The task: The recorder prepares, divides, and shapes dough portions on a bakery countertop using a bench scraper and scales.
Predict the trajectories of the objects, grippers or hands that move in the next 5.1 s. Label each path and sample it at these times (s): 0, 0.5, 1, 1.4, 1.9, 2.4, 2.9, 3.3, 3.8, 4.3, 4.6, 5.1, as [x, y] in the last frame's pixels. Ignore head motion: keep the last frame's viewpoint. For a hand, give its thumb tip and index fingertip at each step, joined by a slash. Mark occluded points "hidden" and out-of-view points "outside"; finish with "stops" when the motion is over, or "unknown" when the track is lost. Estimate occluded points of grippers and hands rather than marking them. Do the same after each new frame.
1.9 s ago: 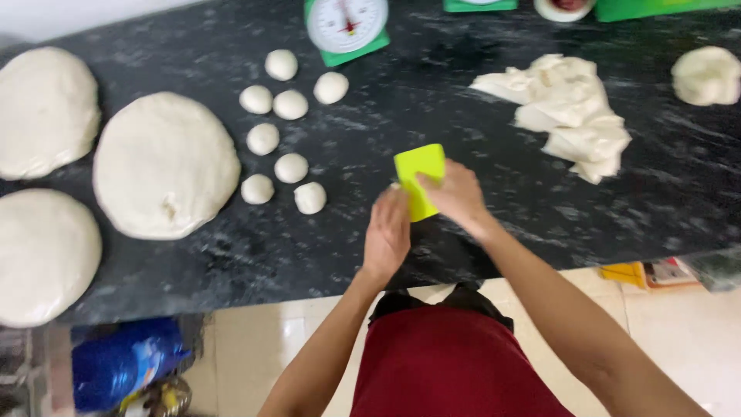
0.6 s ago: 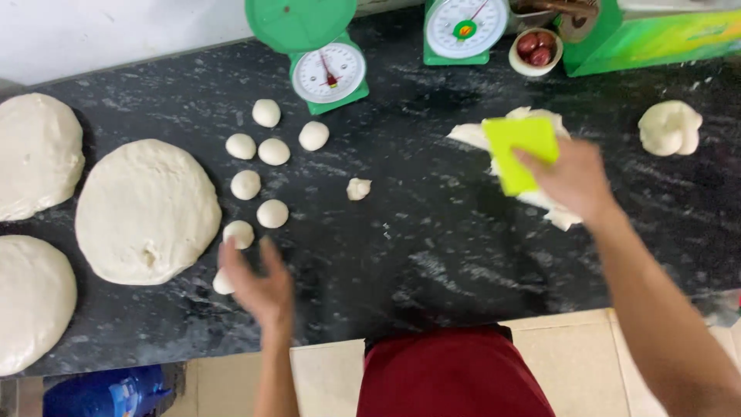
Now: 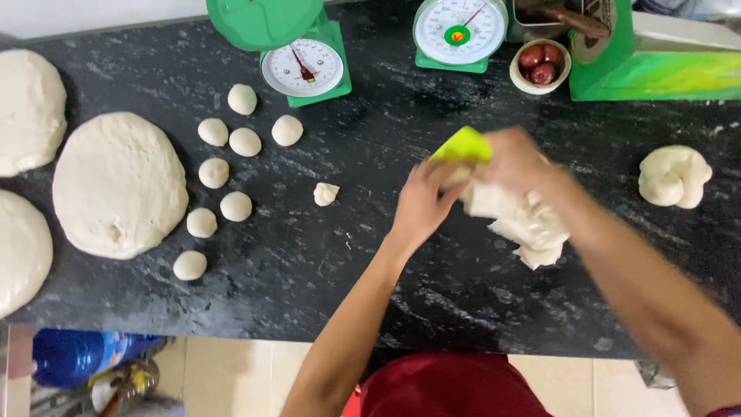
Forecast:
lime-green bench scraper: [463, 148] [514, 181] [438, 217] [431, 258] [388, 225] [424, 219] [413, 216] [407, 224] [380, 248] [342, 262] [384, 223] [426, 217]
large ragged piece of dough: [518, 208] [519, 205] [512, 201] [527, 194] stops
small dough ball: hidden hidden hidden [397, 264] [362, 258] [344, 268] [325, 278] [302, 269] [336, 259] [297, 266] [302, 280] [300, 245]
left hand: [461, 190]/[458, 167] [486, 215]/[468, 177] [437, 263]/[424, 244] [390, 264]/[391, 242] [380, 261]/[374, 247] [364, 251]/[351, 249] [343, 261]/[332, 262] [323, 247]/[310, 245] [359, 258]/[351, 237] [326, 251]/[313, 240] [323, 257]/[314, 255] [318, 239]/[300, 213]
right hand: [465, 164]/[474, 156] [517, 183]/[531, 170] [451, 224]/[463, 216] [428, 253]/[440, 245] [392, 223]/[408, 218] [417, 211]/[430, 201] [406, 209]/[418, 198] [398, 220]/[412, 207] [374, 244]/[389, 233] [345, 251]/[359, 237] [380, 214]/[392, 202] [421, 209]/[436, 201]

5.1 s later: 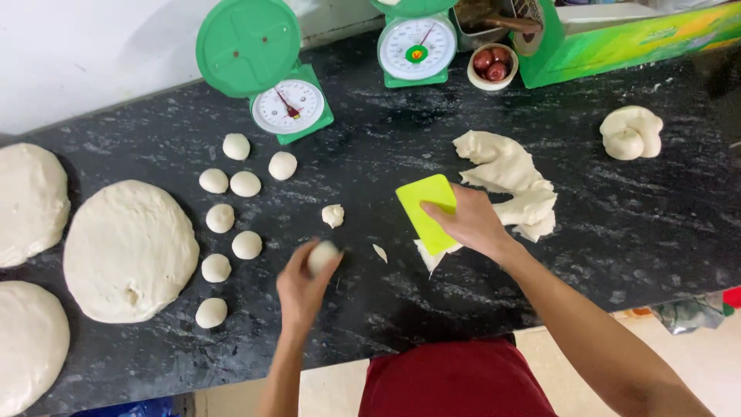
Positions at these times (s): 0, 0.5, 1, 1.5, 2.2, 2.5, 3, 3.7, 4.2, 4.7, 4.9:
lime-green bench scraper: [430, 213] [478, 201] [445, 209] [371, 256] [357, 244] [363, 255] [323, 282] [451, 234] [444, 242] [393, 267] [365, 270]
small dough ball: [323, 257] outside [363, 171] [348, 263] [302, 275] [283, 281] [193, 342] [111, 355] stops
small dough ball: hidden hidden hidden hidden hidden hidden hidden hidden [430, 249] [341, 282] [339, 276]
left hand: [336, 254]/[314, 235] outside [371, 190]/[360, 154] [356, 265]/[347, 251] [322, 265]/[316, 274] [293, 266]/[286, 273] [202, 342]/[176, 339] [385, 261]/[373, 237] [439, 266]/[425, 244] [335, 282]/[305, 279] [342, 285]/[332, 267]
right hand: [424, 206]/[435, 198] [473, 194]/[477, 183] [436, 207]/[443, 197] [366, 252]/[380, 242] [349, 248]/[357, 235] [351, 252]/[360, 239] [308, 286]/[319, 271] [438, 230]/[448, 218] [439, 240]/[445, 232] [383, 262]/[392, 250] [357, 266]/[366, 256]

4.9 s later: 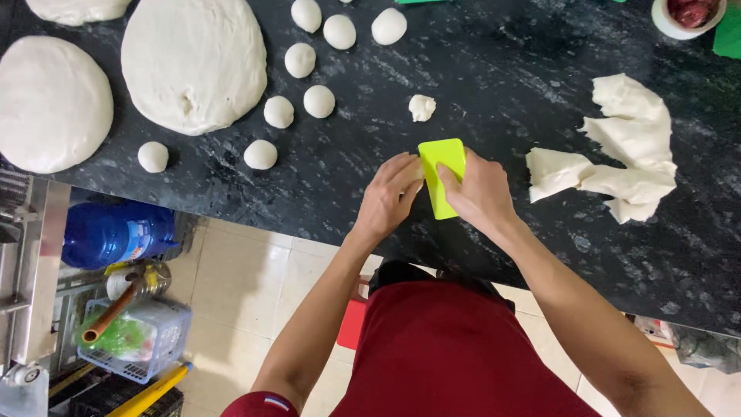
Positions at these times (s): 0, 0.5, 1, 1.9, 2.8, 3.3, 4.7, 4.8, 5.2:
lime-green bench scraper: [443, 176] [424, 149] [463, 155] [505, 150] [602, 148] [556, 156] [513, 145] [503, 152] [446, 154]
small dough ball: [415, 171] [402, 187] [390, 201] [352, 185] outside [489, 150] [349, 183] [332, 154] [298, 180]
left hand: [412, 181]/[412, 159] [403, 192]/[399, 188] [394, 183]/[383, 181] [375, 177]/[356, 155] outside [510, 167]/[517, 122] [366, 169]/[355, 164] [354, 149]/[344, 151] [292, 181]/[266, 163]
right hand: [439, 169]/[449, 163] [420, 146]/[430, 141] [457, 147]/[470, 140] [504, 138]/[515, 135] [609, 133]/[611, 127] [550, 150]/[559, 145] [502, 139]/[508, 134] [492, 144]/[499, 138] [434, 147]/[445, 142]

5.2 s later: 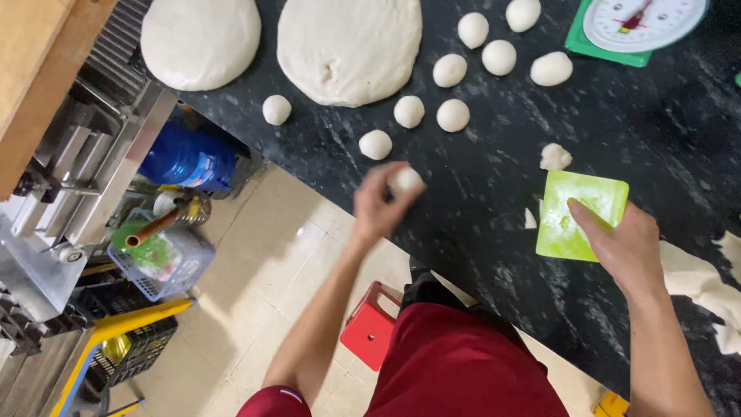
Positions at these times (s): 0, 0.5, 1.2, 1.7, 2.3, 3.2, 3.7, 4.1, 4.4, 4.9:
lime-green bench scraper: [580, 217] [684, 248] [693, 287] [649, 273] [564, 230] [572, 219] [549, 208] [590, 196] [593, 213] [574, 212]
small dough ball: [405, 182] [332, 125] stops
small dough ball: hidden hidden [679, 291] [563, 223] [537, 212] [540, 223] [541, 229] [501, 204] [474, 188] hidden
left hand: [412, 184]/[396, 158] [500, 155]/[498, 128] [674, 303]/[693, 283] [566, 223]/[575, 212] [538, 218]/[545, 200] [516, 188]/[499, 186] [539, 239]/[539, 219] [526, 213]/[513, 205] [500, 189]/[489, 184] [490, 183]/[472, 185]
right hand: [574, 206]/[580, 203] [674, 241]/[683, 236] [699, 283]/[709, 284] [655, 262]/[659, 263] [568, 220]/[575, 215] [572, 208]/[584, 206] [540, 211]/[558, 200] [577, 195]/[586, 195] [592, 202]/[603, 204] [570, 204]/[581, 201]

